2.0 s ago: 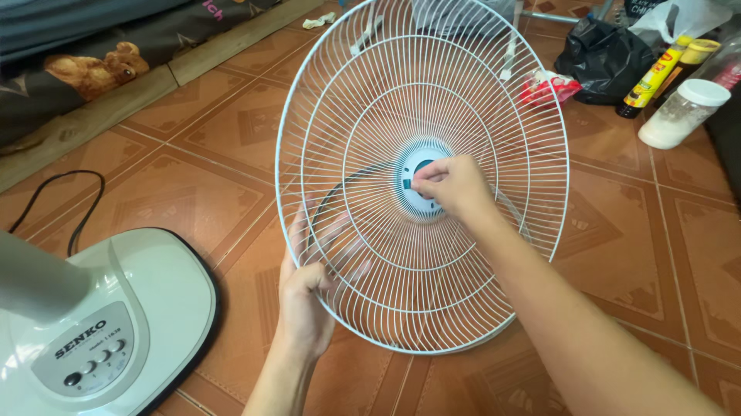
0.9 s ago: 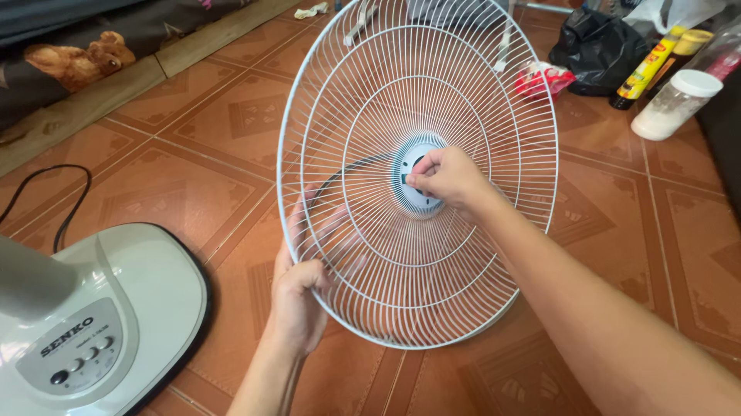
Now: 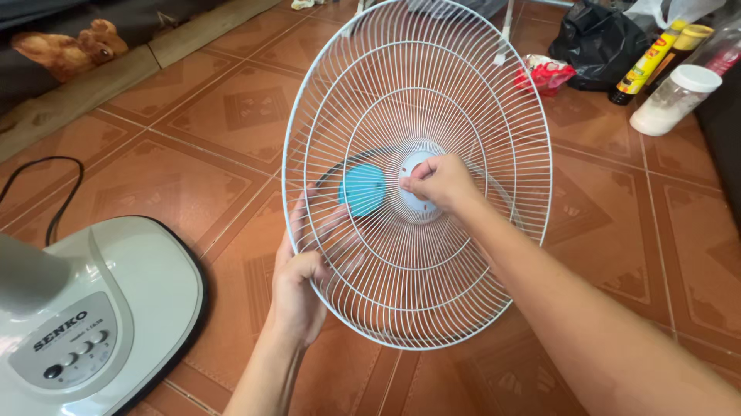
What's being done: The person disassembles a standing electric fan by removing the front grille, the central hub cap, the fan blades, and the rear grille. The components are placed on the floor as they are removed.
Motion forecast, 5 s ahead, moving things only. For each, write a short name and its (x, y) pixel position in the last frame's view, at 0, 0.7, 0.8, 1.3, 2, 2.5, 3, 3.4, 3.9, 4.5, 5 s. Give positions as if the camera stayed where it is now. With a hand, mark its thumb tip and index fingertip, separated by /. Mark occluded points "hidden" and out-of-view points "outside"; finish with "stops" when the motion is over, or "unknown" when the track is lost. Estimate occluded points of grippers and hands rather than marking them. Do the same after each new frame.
white wire front fan grille: (418, 177) (424, 179) (422, 178) (411, 150) (504, 166) (520, 169) (483, 174) (470, 180) (433, 192) (417, 204) (413, 220)
teal SENKO hub cap: (362, 190) (362, 190) (362, 190) (362, 190) (360, 197) (346, 211) (306, 194) (295, 163) (307, 162) (348, 162) (354, 177)
left hand: (323, 272)/(310, 187) (317, 261)/(307, 195) (317, 261)/(304, 196) (330, 229)/(301, 173) (352, 224)/(355, 201) (344, 240)/(347, 223) (288, 203)/(289, 199) (271, 186)/(281, 180) (291, 183)/(296, 172) (343, 197)/(340, 178) (346, 213)/(351, 195)
right hand: (403, 184)/(412, 186) (408, 183)/(408, 173) (425, 187)/(424, 179) (518, 262)/(491, 266) (514, 281)/(527, 260) (516, 277)/(532, 262) (495, 283)/(507, 260) (493, 289)/(499, 262) (473, 290)/(474, 264) (480, 295)/(472, 277) (477, 294)/(464, 284)

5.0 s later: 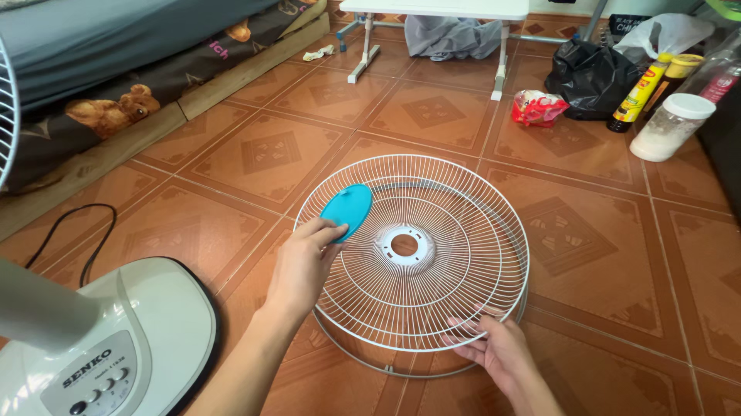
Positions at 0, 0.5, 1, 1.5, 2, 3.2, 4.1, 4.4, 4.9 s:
teal SENKO hub cap: (346, 211) (347, 217) (367, 231) (479, 265) (561, 277) (505, 288) (505, 288) (505, 288) hidden
left hand: (342, 245)/(346, 228) (344, 252)/(347, 234) (357, 259)/(359, 244) (448, 270)/(450, 263) (504, 293)/(491, 275) (434, 346)/(452, 324) (428, 334)/(426, 316) (308, 337)/(315, 314) outside
right hand: (479, 320)/(467, 310) (480, 317)/(469, 317) (510, 299)/(523, 302) (516, 287)/(510, 273) (593, 300)/(584, 291) (518, 272)/(515, 275) (450, 269)/(448, 258) (403, 271)/(398, 251) (179, 285)/(167, 236)

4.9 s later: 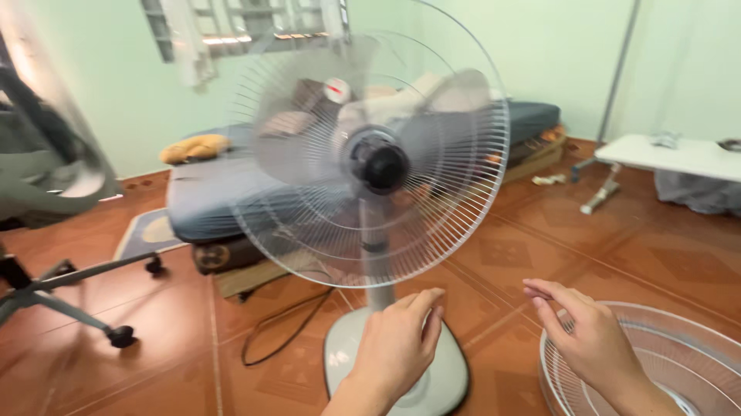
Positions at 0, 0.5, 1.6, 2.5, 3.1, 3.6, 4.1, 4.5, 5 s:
gray standing fan with rear grille: (375, 248) (375, 248) (375, 248) (385, 250) (387, 253) (390, 269) (370, 269) stops
translucent gray fan blades: (373, 159) (373, 159) (373, 159) (373, 159) (373, 159) (373, 159) (373, 159) (373, 159) (385, 191)
black blade lock nut: (383, 168) (383, 168) (383, 168) (383, 168) (383, 168) (383, 168) (383, 168) (390, 200) (398, 201)
left hand: (439, 311)/(440, 295) (365, 299)/(353, 248) (355, 281)/(338, 238) (396, 235)/(372, 212) (406, 219)/(387, 182) (397, 232)/(381, 193) (356, 240)/(341, 215) (376, 234)/(358, 196) (384, 221)/(372, 208)
right hand: (540, 304)/(532, 282) (463, 305)/(461, 262) (427, 250)/(428, 216) (383, 295)/(401, 260) (377, 278)/(396, 253) (375, 286)/(387, 265) (433, 280)/(432, 264) (389, 225)/(394, 184) (414, 219)/(424, 191)

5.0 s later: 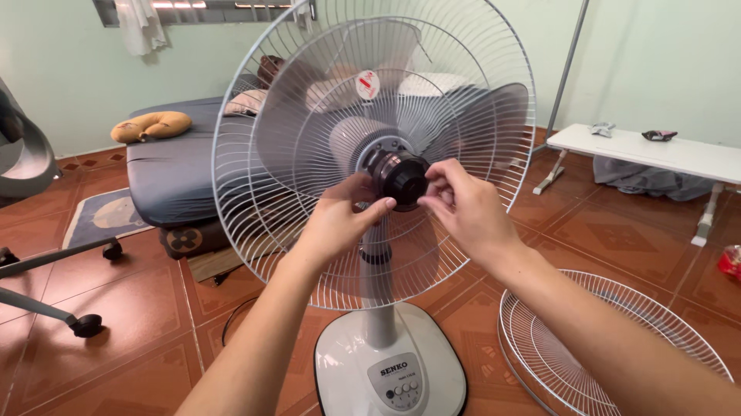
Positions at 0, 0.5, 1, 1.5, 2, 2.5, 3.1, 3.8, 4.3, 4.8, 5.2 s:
left hand: (393, 202)/(378, 190) (386, 200)/(373, 186) (387, 202)/(380, 189) (387, 201)/(383, 189) (387, 194)/(374, 181) (385, 189)/(368, 174) (385, 195)/(377, 186) (382, 194)/(375, 185) (382, 193)/(377, 186) (381, 199)/(376, 186) (384, 199)/(381, 191)
right hand: (421, 201)/(431, 175) (445, 202)/(435, 196) (424, 210)/(415, 202) (425, 208)/(418, 181) (425, 211)/(420, 183) (422, 216)/(420, 187) (417, 220)/(415, 181) (412, 223)/(413, 182) (414, 227)/(412, 187) (414, 225)/(412, 183) (422, 265)/(416, 263)

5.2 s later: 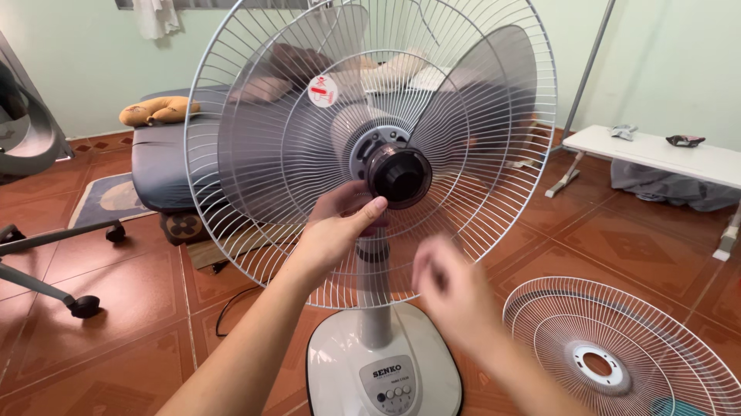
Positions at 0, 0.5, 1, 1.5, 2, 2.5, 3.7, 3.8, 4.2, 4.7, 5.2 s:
gray standing fan with rear grille: (373, 251) (373, 251) (376, 246) (378, 244) (374, 247) (362, 262) stops
translucent gray fan blades: (391, 170) (392, 170) (398, 170) (407, 169) (407, 168) (409, 173) (395, 170) (395, 169) (399, 174) (403, 167) (399, 168)
black blade lock nut: (402, 178) (406, 177) (415, 179) (425, 177) (429, 174) (429, 180) (419, 176) stops
left hand: (384, 200)/(382, 190) (389, 196)/(385, 187) (397, 200)/(389, 188) (409, 197)/(401, 183) (415, 198)/(402, 189) (413, 207)/(388, 178) (405, 198)/(398, 138) (403, 204)/(398, 140) (414, 217)/(408, 133) (414, 205)/(408, 135) (416, 206)/(406, 137)
right hand: (423, 272)/(417, 270) (392, 318)/(415, 290) (357, 296)/(399, 271) (357, 286)/(377, 263) (351, 294)/(369, 256) (387, 341)/(384, 310) (418, 202)/(430, 165) (419, 202)/(430, 164) (423, 209)/(421, 169) (426, 198)/(428, 169) (414, 200)/(432, 168)

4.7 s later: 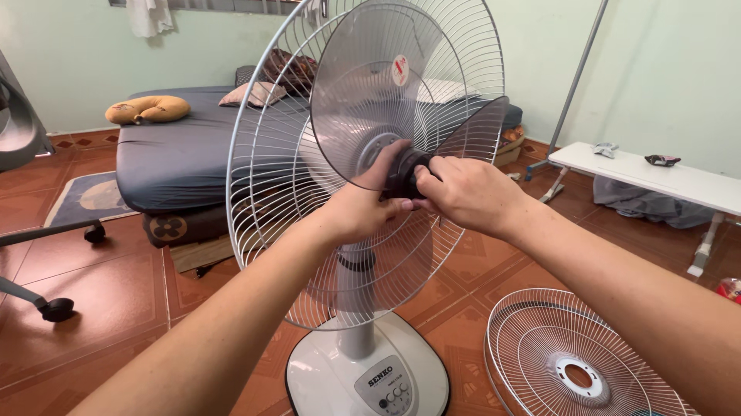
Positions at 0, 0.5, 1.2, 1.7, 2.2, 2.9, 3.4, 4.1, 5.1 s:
black blade lock nut: (421, 176) (419, 177) (423, 173) (424, 177) (427, 176) (427, 176) (430, 180) (424, 183) (403, 189)
left hand: (409, 207)/(405, 142) (412, 208)/(404, 144) (415, 205)/(401, 137) (416, 209)/(408, 137) (416, 210)/(409, 141) (413, 208)/(401, 142) (421, 203)/(406, 145) (412, 207)/(407, 144) (381, 202)/(372, 158)
right hand: (421, 200)/(423, 174) (410, 202)/(427, 173) (410, 193)/(434, 168) (449, 196)/(422, 180) (450, 196)/(422, 180) (447, 287)/(455, 288) (354, 305)/(380, 258) (350, 291)/(371, 263) (414, 268)/(410, 255)

